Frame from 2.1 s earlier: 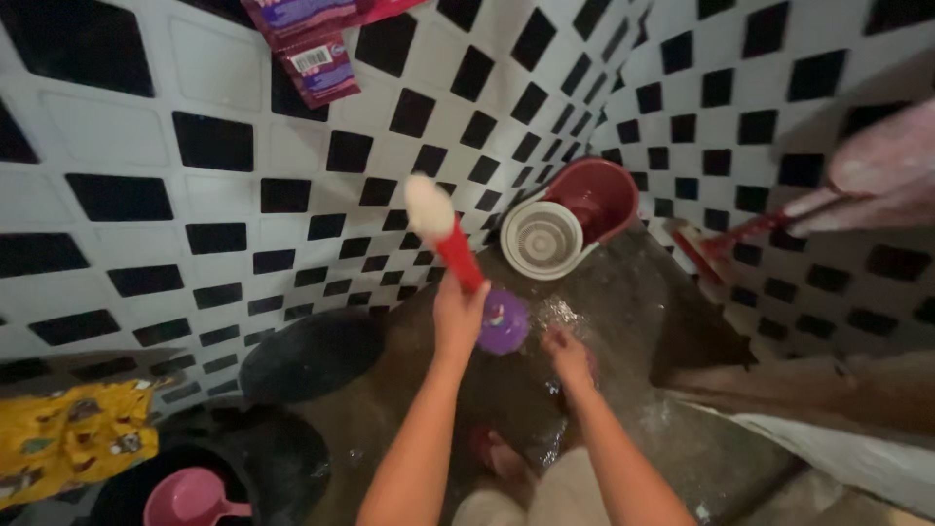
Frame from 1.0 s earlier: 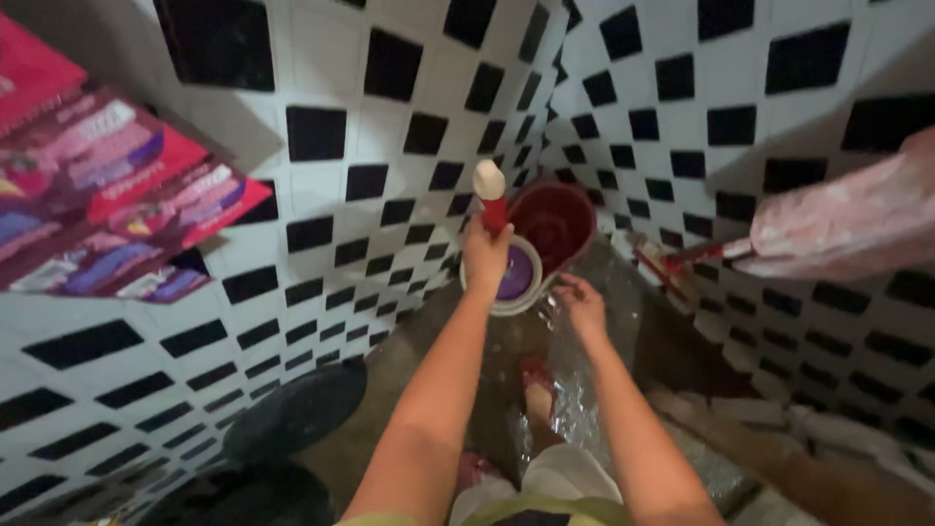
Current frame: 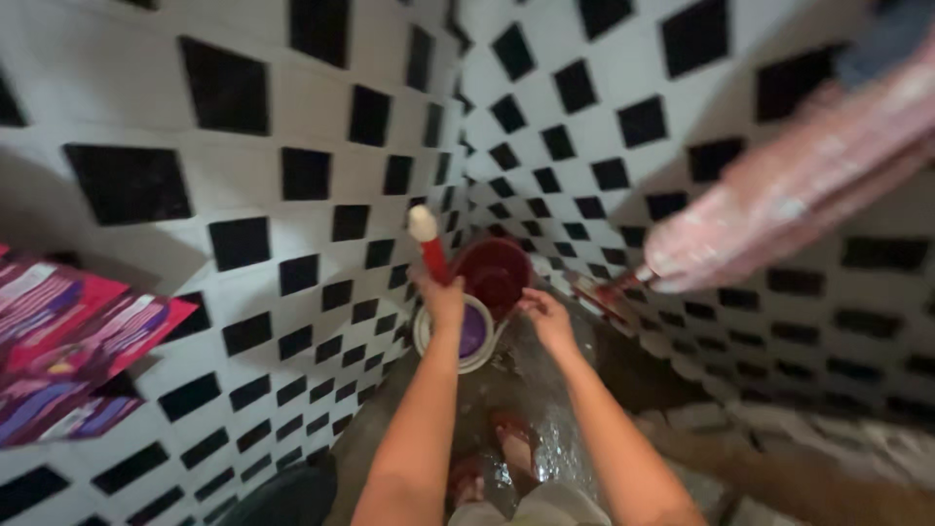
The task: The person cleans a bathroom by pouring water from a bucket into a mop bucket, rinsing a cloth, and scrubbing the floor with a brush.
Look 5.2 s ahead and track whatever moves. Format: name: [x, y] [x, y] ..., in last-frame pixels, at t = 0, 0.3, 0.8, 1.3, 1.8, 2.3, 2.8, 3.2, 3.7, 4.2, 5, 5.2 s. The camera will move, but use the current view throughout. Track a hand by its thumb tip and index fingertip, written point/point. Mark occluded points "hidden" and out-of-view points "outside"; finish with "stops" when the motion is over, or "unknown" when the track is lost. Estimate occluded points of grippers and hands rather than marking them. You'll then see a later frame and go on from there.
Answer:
spin mop with red handle and purple head: [441, 278] [461, 290] stops
wooden door with white stone-pattern covering: [818, 460] [818, 460] outside outside outside outside outside stops
left hand: [458, 277]/[409, 271] [545, 322]/[515, 291] outside/[846, 524] outside outside outside outside outside outside outside outside outside
right hand: [525, 305]/[524, 288] [640, 343]/[649, 330] [757, 470]/[771, 444] outside outside outside outside outside outside outside outside outside

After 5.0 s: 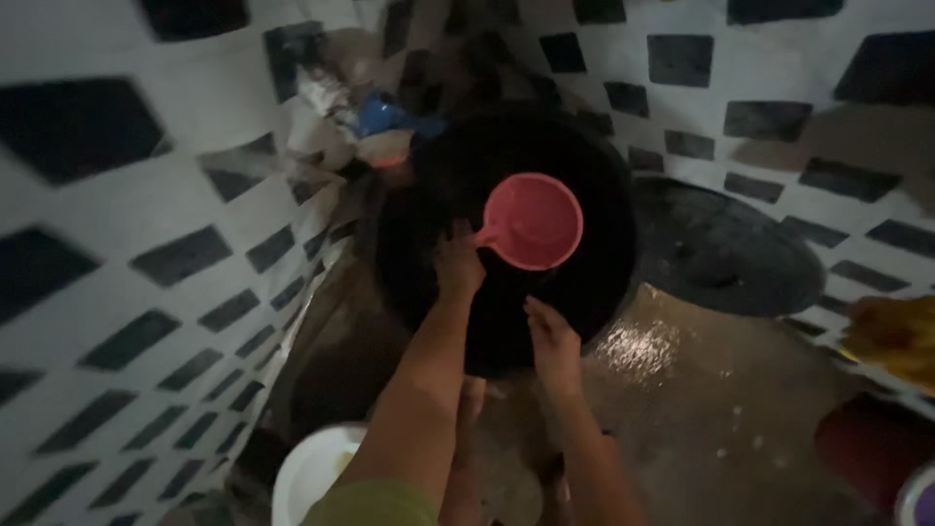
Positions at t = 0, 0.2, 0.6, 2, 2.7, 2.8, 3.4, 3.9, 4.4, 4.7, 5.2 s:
pink plastic water dipper: [530, 222] [548, 227] [499, 250] [687, 281] [551, 258] [488, 245] [501, 256] [533, 210] [474, 358] outside outside
left hand: [477, 261]/[464, 226] [491, 277]/[485, 256] [491, 301]/[490, 286] [595, 368]/[601, 344] [535, 346]/[525, 317] [498, 314]/[480, 289] [522, 298]/[516, 290] [555, 283]/[555, 275] [541, 401]/[548, 385] outside outside
right hand: [535, 319]/[532, 299] [534, 319]/[532, 302] [547, 351]/[545, 329] [575, 406]/[574, 388] [605, 433]/[606, 416] [585, 408]/[589, 388] [565, 338]/[564, 321] [603, 330]/[593, 314] [558, 396]/[547, 428] [490, 486]/[490, 472] outside

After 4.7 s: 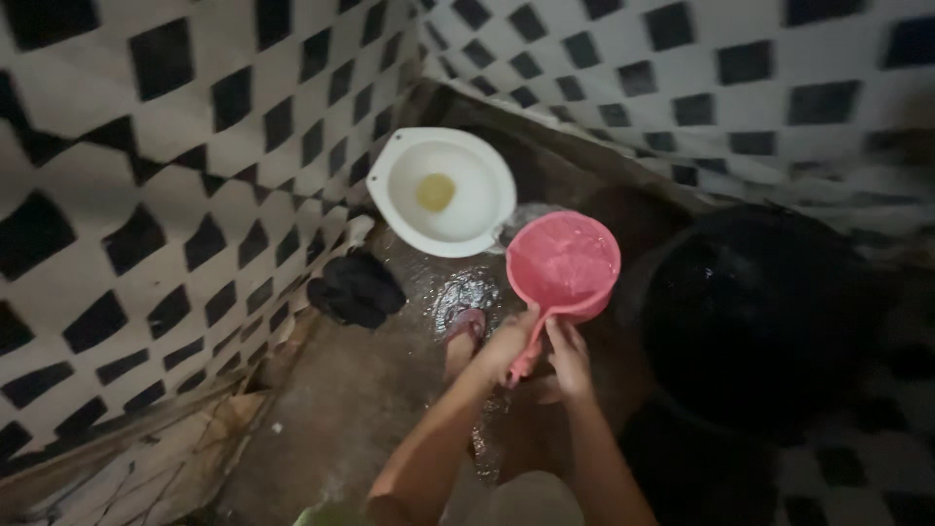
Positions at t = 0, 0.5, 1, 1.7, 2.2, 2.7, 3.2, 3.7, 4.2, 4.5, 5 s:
pink plastic water dipper: [562, 266] [462, 216] [451, 165] [750, 324] [697, 299] [757, 302] [544, 239] [442, 155] [535, 191] [645, 336] [775, 411]
left hand: [531, 306]/[537, 335] [444, 264]/[452, 292] [456, 246]/[456, 268] [677, 380]/[680, 374] [664, 356]/[666, 349] [648, 338]/[655, 327] [509, 295]/[521, 282] [428, 274]/[436, 261] [464, 261]/[474, 252] [549, 327]/[561, 326] [697, 406]/[709, 406]
right hand: [554, 321]/[545, 318] [471, 291]/[475, 277] [467, 268]/[475, 250] [693, 343]/[684, 352] [652, 321]/[646, 332] [687, 360]/[692, 368] [540, 307]/[544, 295] [460, 266]/[492, 228] [509, 265]/[525, 251] [606, 355]/[604, 350] [726, 382]/[708, 376]

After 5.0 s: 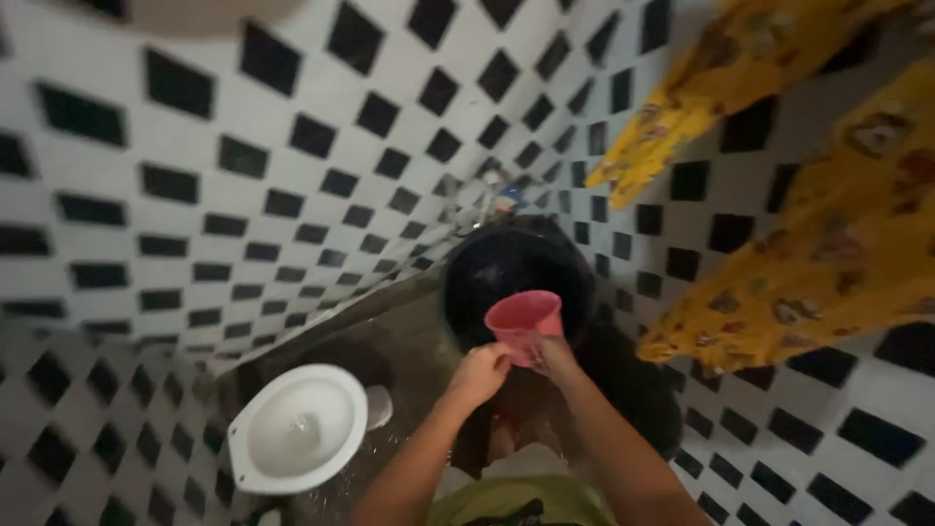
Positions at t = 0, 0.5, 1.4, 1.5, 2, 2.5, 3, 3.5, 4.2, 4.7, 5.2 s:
pink plastic water dipper: [524, 321] [549, 311] hidden hidden hidden hidden hidden hidden hidden hidden hidden
left hand: [507, 358]/[512, 352] [590, 383]/[597, 383] outside outside outside unknown
right hand: [529, 330]/[522, 337] [594, 380]/[597, 371] outside outside outside unknown

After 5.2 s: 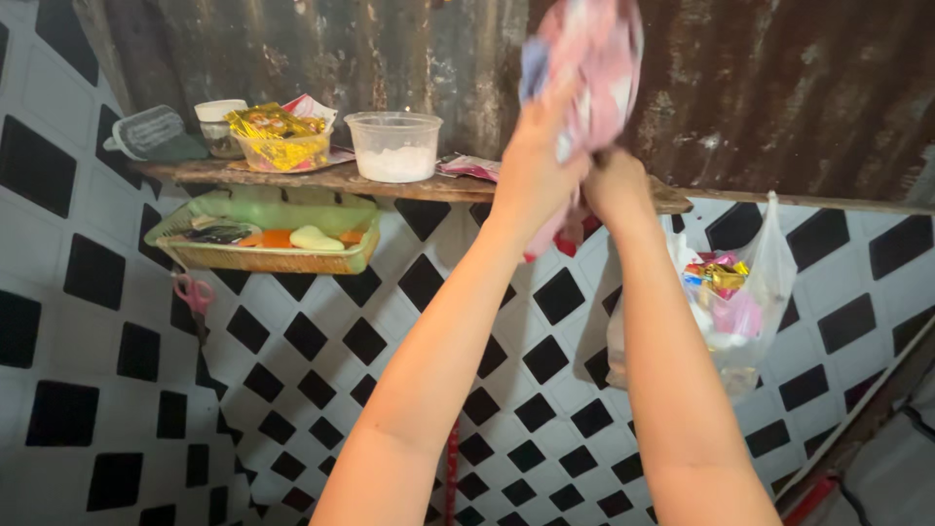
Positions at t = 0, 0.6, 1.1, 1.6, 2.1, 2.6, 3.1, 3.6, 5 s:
bundle of pink and blue clothes: [584, 95] [548, 191] [548, 191] [548, 191] hidden hidden hidden hidden hidden
floor brush with long red handle: [453, 460] [453, 460] [448, 396] [448, 376] [478, 424] outside outside outside outside
left hand: [588, 156]/[581, 83] [471, 282]/[466, 274] [465, 382]/[454, 379] [476, 353]/[469, 341] [502, 400]/[492, 402] outside outside outside outside
right hand: [584, 159]/[588, 151] [577, 294]/[568, 283] [458, 269]/[468, 250] [461, 227]/[466, 205] [573, 450]/[575, 433] outside outside outside outside

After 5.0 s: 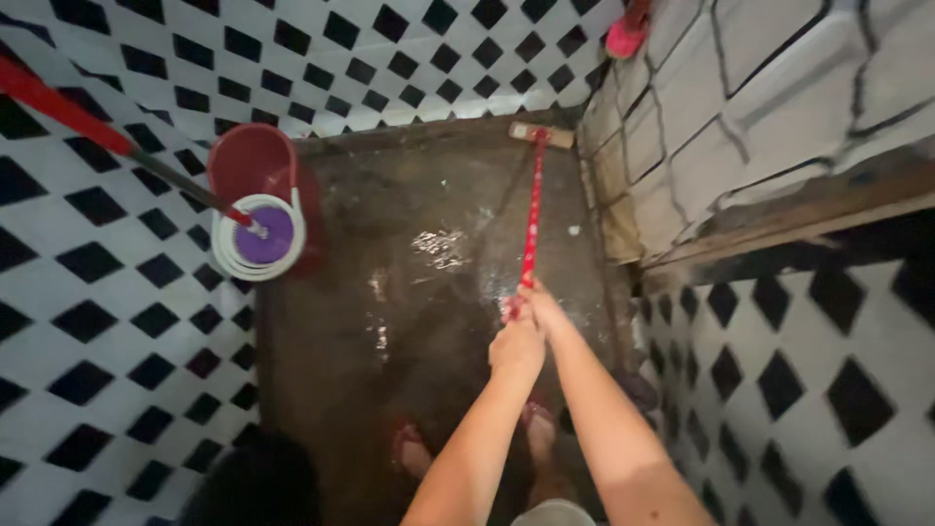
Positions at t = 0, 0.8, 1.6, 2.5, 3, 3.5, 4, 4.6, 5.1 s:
floor brush with long red handle: [532, 241] [581, 330] [555, 294] [447, 361] [394, 329] [338, 299] [300, 304] [327, 294] [430, 321]
left hand: [536, 319]/[524, 314] [579, 456]/[563, 414] [575, 396]/[574, 400] [470, 465]/[448, 428] [409, 430]/[392, 402] [362, 389]/[347, 361] [323, 388]/[314, 364] [337, 384]/[334, 349] [399, 414]/[407, 382]
right hand: [516, 286]/[518, 280] [554, 397]/[559, 375] [534, 335]/[536, 337] [490, 406]/[481, 393] [442, 381]/[441, 365] [393, 374]/[397, 364] [356, 418]/[361, 401] [389, 392]/[389, 381] [417, 360]/[419, 351]

